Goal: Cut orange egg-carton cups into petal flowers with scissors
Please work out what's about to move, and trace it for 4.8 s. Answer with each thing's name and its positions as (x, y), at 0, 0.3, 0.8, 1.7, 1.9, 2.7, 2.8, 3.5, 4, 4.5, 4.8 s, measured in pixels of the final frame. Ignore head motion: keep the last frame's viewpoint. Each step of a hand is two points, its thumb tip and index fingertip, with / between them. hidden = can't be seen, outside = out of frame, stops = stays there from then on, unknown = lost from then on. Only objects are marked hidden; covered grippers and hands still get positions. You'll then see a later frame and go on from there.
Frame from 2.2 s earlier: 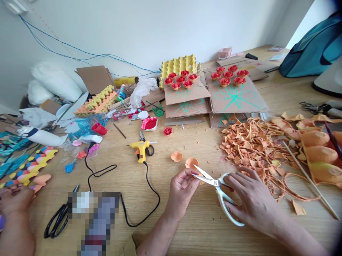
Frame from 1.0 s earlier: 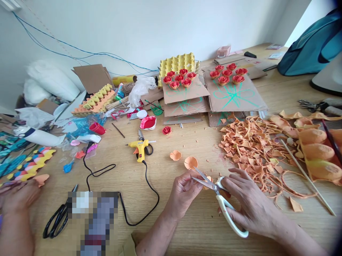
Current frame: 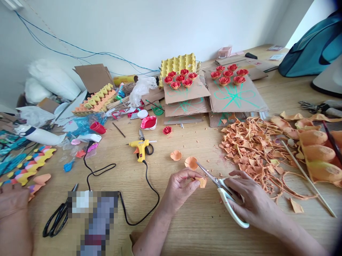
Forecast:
white-handled scissors: (221, 186) (219, 189) (217, 190) (223, 186) (219, 191) (219, 193) (219, 193) (225, 184) (223, 179) (232, 174) (232, 177)
orange egg-carton cup: (201, 181) (201, 182) (202, 184) (202, 182) (201, 182) (201, 184) (201, 184) (206, 189) (212, 202) (213, 187) (212, 185)
left hand: (201, 182)/(203, 180) (202, 182)/(205, 182) (203, 184)/(203, 186) (202, 182)/(203, 182) (202, 183)/(205, 184) (203, 185)/(205, 186) (203, 185)/(205, 187) (206, 189)/(205, 186) (221, 207)/(207, 193) (222, 203)/(215, 179) (219, 198)/(211, 175)
right hand: (222, 196)/(227, 199) (221, 202)/(227, 200) (223, 202)/(230, 202) (224, 196)/(232, 202) (222, 204)/(223, 199) (221, 206)/(227, 204) (222, 207)/(230, 206) (224, 194)/(231, 201) (218, 200)/(215, 191) (221, 193)/(221, 184) (219, 194)/(220, 184)

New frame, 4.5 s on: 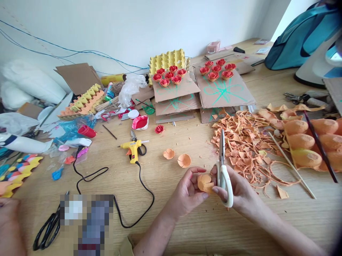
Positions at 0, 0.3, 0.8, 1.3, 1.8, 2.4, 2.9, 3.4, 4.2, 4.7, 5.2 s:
white-handled scissors: (222, 169) (222, 171) (210, 182) (207, 185) (208, 186) (209, 187) (209, 187) (210, 185) (209, 187) stops
orange egg-carton cup: (205, 183) (204, 181) (187, 171) (184, 172) (188, 175) (188, 175) (187, 173) (185, 171) stops
left hand: (213, 198)/(206, 175) (210, 193)/(203, 171) (193, 179)/(186, 164) (191, 179)/(184, 166) (198, 184)/(189, 168) (198, 185)/(189, 167) (196, 183)/(186, 164) (190, 178)/(181, 162) stops
right hand: (212, 187)/(212, 178) (210, 189)/(211, 179) (208, 196)/(215, 195) (208, 199)/(214, 197) (208, 202)/(210, 193) (210, 203)/(213, 196) (209, 203)/(216, 200) (212, 194)/(220, 198) (211, 198)/(218, 198) stops

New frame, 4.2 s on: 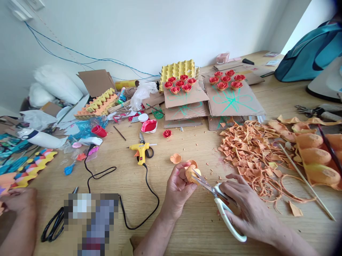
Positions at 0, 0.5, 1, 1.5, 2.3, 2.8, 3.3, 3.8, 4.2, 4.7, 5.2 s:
white-handled scissors: (216, 195) (217, 196) (217, 196) (217, 196) (219, 193) (221, 187) (218, 194) (216, 196) (217, 197) (218, 198) (220, 196)
orange egg-carton cup: (192, 175) (192, 175) (192, 175) (193, 176) (193, 176) (195, 175) (194, 176) (197, 179) stops
left hand: (200, 184)/(190, 166) (199, 185)/(189, 167) (199, 185)/(191, 168) (199, 186)/(190, 169) (199, 185)/(190, 168) (197, 181)/(192, 170) (193, 179)/(187, 171) (197, 184)/(189, 176) (199, 186)/(190, 178) (199, 185)/(189, 179) (197, 186)/(189, 171)
right hand: (218, 207)/(226, 208) (218, 207)/(226, 209) (218, 209)/(226, 210) (220, 210)/(228, 210) (219, 202)/(226, 208) (220, 197)/(221, 203) (217, 205)/(224, 213) (218, 212)/(219, 216) (217, 212)/(219, 216) (219, 215)/(221, 215) (219, 208)/(225, 215)

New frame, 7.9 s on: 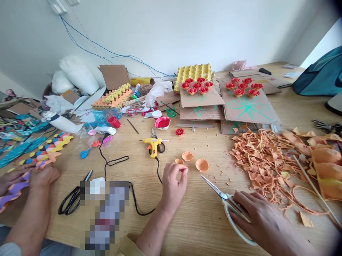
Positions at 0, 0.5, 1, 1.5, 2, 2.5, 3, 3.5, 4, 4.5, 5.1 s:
white-handled scissors: (226, 199) (246, 195) (239, 192) (239, 191) (236, 189) (234, 192) (232, 194) (234, 197) (240, 187) (239, 192) (234, 203)
orange egg-carton cup: (178, 163) (178, 163) (183, 167) (187, 171) (197, 172) (213, 175) (217, 181) (219, 184) (219, 182) (210, 180) (212, 186)
left hand: (185, 170)/(187, 173) (211, 195)/(209, 199) (189, 171)/(186, 158) (190, 173)/(189, 162) (199, 177)/(200, 178) (211, 174)/(209, 175) (219, 179)/(218, 180) (221, 183)/(220, 185) (219, 181)/(217, 184) (208, 177)/(206, 181) (219, 188)/(210, 192)
right hand: (228, 211)/(237, 214) (244, 206)/(254, 206) (238, 204)/(243, 202) (240, 201)/(243, 199) (237, 200)/(239, 203) (236, 202)/(243, 210) (237, 206)/(237, 201) (237, 209)/(246, 212) (241, 195)/(246, 204) (238, 201)/(243, 209) (238, 215)/(240, 216)

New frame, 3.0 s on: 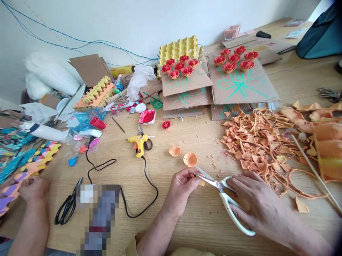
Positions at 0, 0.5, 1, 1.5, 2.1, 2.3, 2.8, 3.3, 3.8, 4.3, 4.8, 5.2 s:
white-handled scissors: (222, 188) (223, 192) (230, 181) (228, 186) (222, 199) (223, 201) (225, 204) (236, 187) (229, 189) (225, 200) (244, 191) (249, 180)
orange egg-carton cup: (201, 181) (203, 184) (203, 182) (194, 179) (194, 188) (195, 190) (193, 189) (179, 175) (170, 165) (167, 167) stops
left hand: (203, 178)/(203, 178) (205, 182)/(206, 183) (203, 180)/(203, 182) (191, 177)/(191, 180) (202, 190)/(194, 194) (204, 194)/(195, 197) (206, 201)/(194, 200) (187, 178)/(185, 180) (173, 170)/(173, 168) (203, 177)/(209, 175) (231, 185)/(232, 188) (201, 171)/(202, 167)
right hand: (227, 201)/(226, 195) (226, 205)/(235, 208) (230, 190)/(236, 198) (227, 196)/(233, 204) (226, 212)/(228, 212) (228, 213)/(227, 211) (230, 217)/(238, 219) (233, 197)/(240, 204) (228, 200)/(236, 212) (224, 216)/(233, 224) (257, 204)/(239, 213) (258, 195)/(236, 198)

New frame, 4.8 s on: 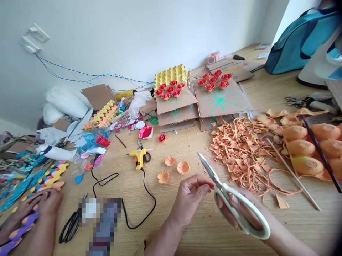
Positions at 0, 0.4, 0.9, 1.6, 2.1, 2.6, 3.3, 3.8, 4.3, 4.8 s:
white-handled scissors: (221, 188) (226, 179) (215, 185) (210, 185) (211, 186) (210, 189) (209, 192) (210, 194) stops
orange egg-carton cup: (183, 167) (183, 166) (191, 170) (192, 177) (197, 177) (201, 179) (200, 182) (197, 183) (197, 187) (197, 187)
left hand: (211, 185)/(214, 188) (192, 177)/(193, 173) (190, 174)/(190, 174) (191, 175)/(191, 177) (194, 176)/(195, 178) (197, 180)/(199, 181) (196, 182)/(198, 185) (196, 183)/(198, 187) (197, 188)/(197, 191) (196, 189)/(198, 190)
right hand: (228, 197)/(220, 210) (229, 190)/(219, 197) (215, 198)/(219, 202) (215, 198)/(218, 193) (215, 198)/(216, 192) (214, 201)/(214, 191) (213, 207)/(214, 198) (214, 209)/(215, 200) (215, 210)/(214, 198) (216, 209)/(222, 208)

